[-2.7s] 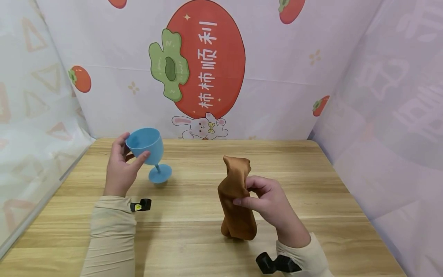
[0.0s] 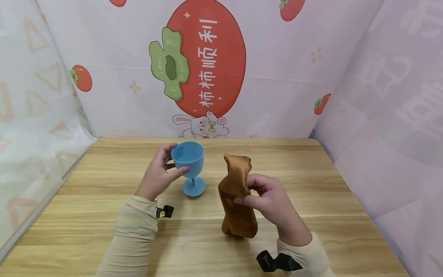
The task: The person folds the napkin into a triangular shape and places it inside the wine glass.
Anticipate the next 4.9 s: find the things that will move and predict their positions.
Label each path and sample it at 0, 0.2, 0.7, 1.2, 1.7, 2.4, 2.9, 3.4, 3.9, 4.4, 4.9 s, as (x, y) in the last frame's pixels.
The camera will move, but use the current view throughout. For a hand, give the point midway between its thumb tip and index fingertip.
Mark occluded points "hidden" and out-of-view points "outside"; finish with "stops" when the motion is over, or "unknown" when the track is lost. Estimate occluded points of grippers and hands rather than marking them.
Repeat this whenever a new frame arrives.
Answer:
blue plastic wine glass: (190, 165) (190, 165) (195, 168) (199, 170) (203, 172) stops
left hand: (182, 156) (183, 157) (189, 160) (193, 162) (197, 163) (198, 164) (193, 159) (193, 157) (201, 162) (215, 175) (227, 185)

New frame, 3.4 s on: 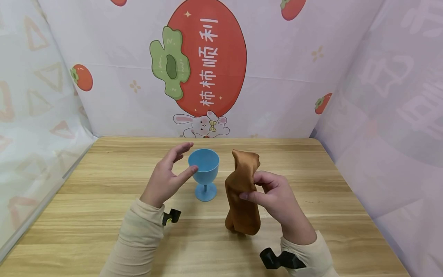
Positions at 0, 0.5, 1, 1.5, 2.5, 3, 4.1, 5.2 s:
brown satin napkin: (242, 193) (240, 190) (237, 189) (235, 190) (231, 191) (228, 193) (230, 191) (233, 187)
left hand: (194, 156) (202, 162) (216, 174) (228, 185) (231, 192) (232, 189) stops
right hand: (244, 192) (245, 192) (240, 190) (238, 191) (234, 193) (239, 188) (246, 192) (240, 190)

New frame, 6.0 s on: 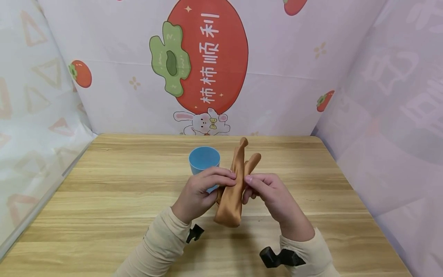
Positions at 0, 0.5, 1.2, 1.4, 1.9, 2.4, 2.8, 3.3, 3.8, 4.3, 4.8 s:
brown satin napkin: (236, 185) (238, 182) (240, 178) (241, 177) (242, 174) (243, 170) (244, 168) (245, 165) stops
left hand: (231, 186) (232, 190) (233, 191) (232, 189) (231, 185) (228, 180) (219, 171) (209, 160) (206, 157) (205, 155) (203, 155)
right hand: (246, 188) (242, 185) (240, 185) (242, 183) (239, 181) (242, 179) stops

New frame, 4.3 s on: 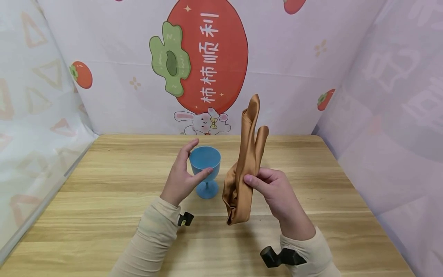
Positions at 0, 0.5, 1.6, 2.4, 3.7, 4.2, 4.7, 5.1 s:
blue plastic wine glass: (206, 169) (206, 169) (207, 169) (212, 171) (218, 173) stops
brown satin napkin: (246, 164) (247, 164) (250, 158) (250, 148) (248, 125) (247, 118) (248, 113) (247, 113)
left hand: (205, 155) (203, 154) (205, 156) (210, 158) (214, 159) stops
right hand: (243, 177) (244, 177) (245, 174) (242, 169) (240, 149) (237, 142) (236, 135) (234, 135)

